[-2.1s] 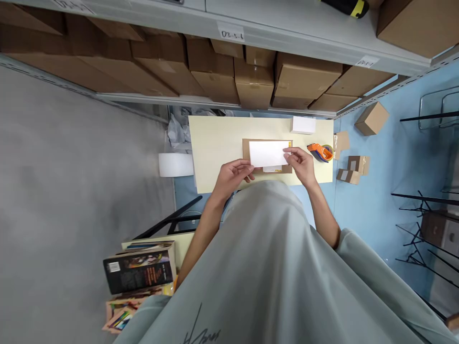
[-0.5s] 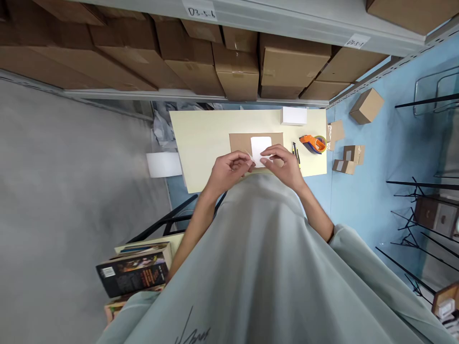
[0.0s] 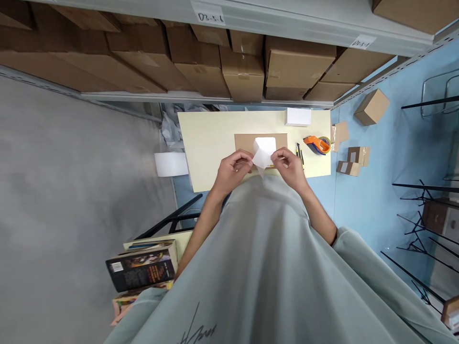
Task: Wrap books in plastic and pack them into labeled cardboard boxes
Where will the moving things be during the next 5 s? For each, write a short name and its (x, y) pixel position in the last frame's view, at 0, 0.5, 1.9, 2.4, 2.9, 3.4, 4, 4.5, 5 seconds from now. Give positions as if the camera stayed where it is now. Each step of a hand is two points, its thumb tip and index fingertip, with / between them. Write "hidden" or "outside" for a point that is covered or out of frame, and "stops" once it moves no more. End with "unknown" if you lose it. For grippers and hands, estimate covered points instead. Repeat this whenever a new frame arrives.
white adhesive shipping label: (264, 158) (273, 150) (243, 155) (245, 144) (268, 149) (274, 152) (270, 151) stops
white label backing paper: (259, 160) (237, 151) (122, 116) hidden hidden hidden hidden hidden hidden
left hand: (254, 164)/(250, 166) (219, 156)/(217, 159) unknown
right hand: (271, 157)/(272, 162) (293, 150)/(293, 155) (246, 155)/(256, 161) (256, 166)/(255, 164) (280, 155)/(281, 156) (282, 153)/(285, 157) (277, 156)/(281, 159) stops

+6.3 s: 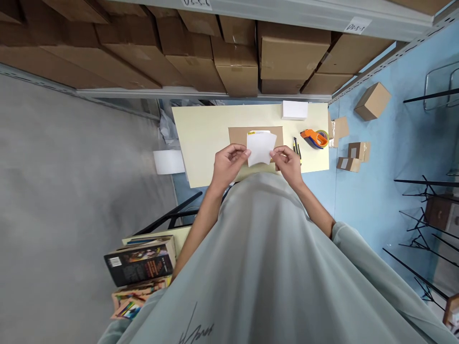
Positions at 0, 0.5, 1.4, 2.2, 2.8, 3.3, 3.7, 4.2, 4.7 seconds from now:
left hand: (253, 151)/(246, 153) (243, 139)/(242, 143) (252, 144)/(252, 150) (251, 147)/(252, 150) (251, 147)/(250, 144) (260, 162)/(257, 147) (262, 152)/(257, 136) (258, 155)/(256, 139) (254, 159)/(252, 142)
right hand: (269, 150)/(272, 156) (268, 144)/(279, 153) (270, 148)/(275, 153) (269, 145)/(269, 150) (270, 146)/(270, 147) (263, 161)/(262, 147) (262, 150)/(264, 135) (263, 151)/(264, 138) (267, 154)/(269, 139)

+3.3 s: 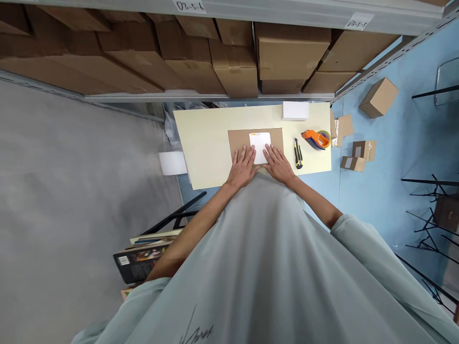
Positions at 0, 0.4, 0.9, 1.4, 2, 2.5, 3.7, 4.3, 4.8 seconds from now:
left hand: (260, 165)/(257, 149) (262, 155)/(257, 139) (258, 157)/(256, 141) (254, 161)/(252, 145) (257, 148)/(252, 131) (255, 158)/(250, 140) (230, 149)/(230, 150) (240, 162)/(229, 148) (248, 159)/(233, 145)
right hand: (263, 164)/(262, 150) (262, 152)/(263, 137) (263, 154)/(263, 140) (267, 157)/(269, 141) (261, 146)/(263, 131) (264, 153)/(266, 139) (281, 144)/(281, 146) (285, 153)/(285, 145) (274, 158)/(278, 146)

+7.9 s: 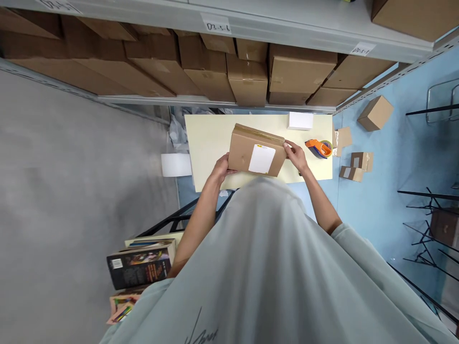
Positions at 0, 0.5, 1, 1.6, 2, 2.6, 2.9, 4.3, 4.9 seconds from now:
taped brown cardboard box: (257, 151) (265, 146) (277, 147) (262, 140) (264, 148) (269, 140) (264, 142) (259, 140) (256, 143)
white adhesive shipping label: (262, 159) (280, 149) hidden hidden hidden hidden hidden hidden hidden
left hand: (235, 153)/(236, 156) (245, 155)/(240, 161) (266, 162)/(263, 151) (253, 153)/(247, 147) (249, 150)/(248, 152) (257, 161)/(255, 145) (255, 164)/(250, 149) (238, 139)/(235, 135) (241, 143)/(234, 128)

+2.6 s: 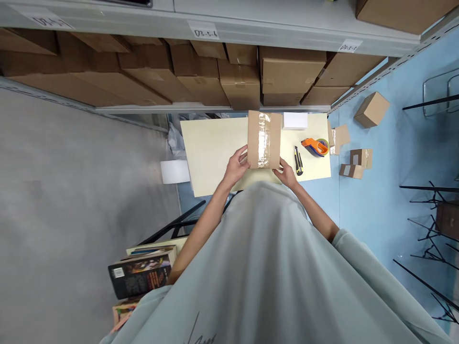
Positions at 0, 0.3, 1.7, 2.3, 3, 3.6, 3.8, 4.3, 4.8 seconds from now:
taped brown cardboard box: (264, 140) (258, 144) (254, 144) (253, 146) (258, 149) (257, 152) (260, 156) (257, 154) (258, 148)
white adhesive shipping label: hidden hidden hidden hidden (257, 150) (256, 153) (261, 156) (259, 159) hidden
left hand: (252, 162)/(249, 146) (251, 165)/(246, 151) (232, 142)/(230, 137) (234, 145)/(227, 131) (240, 168)/(239, 157) (243, 162)/(235, 157) (237, 155)/(232, 149) (242, 152)/(235, 153) (238, 152)/(234, 152)
right hand: (271, 169)/(272, 153) (265, 173)/(270, 155) (259, 170)/(243, 160) (268, 151)/(270, 137) (266, 174)/(267, 169) (276, 138)/(277, 135) (284, 156)/(288, 157) (279, 151)/(279, 152) (280, 151)/(280, 154)

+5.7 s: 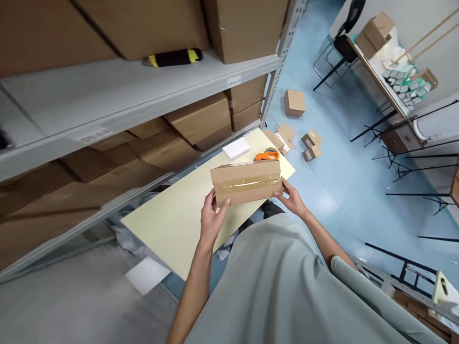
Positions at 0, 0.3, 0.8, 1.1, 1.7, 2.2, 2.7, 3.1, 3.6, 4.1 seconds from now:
taped brown cardboard box: (246, 183) (273, 173) (293, 151) (298, 133) (299, 141) (299, 141) (299, 141) hidden hidden hidden
left hand: (228, 198)/(217, 185) (281, 169)/(272, 154) unknown
right hand: (273, 192)/(274, 173) (316, 169)/(312, 159) (335, 144)/(333, 141) (332, 128)/(331, 126) (320, 128)/(313, 132) (285, 153)/(277, 157) (237, 251)/(232, 243) outside/(188, 334) outside outside

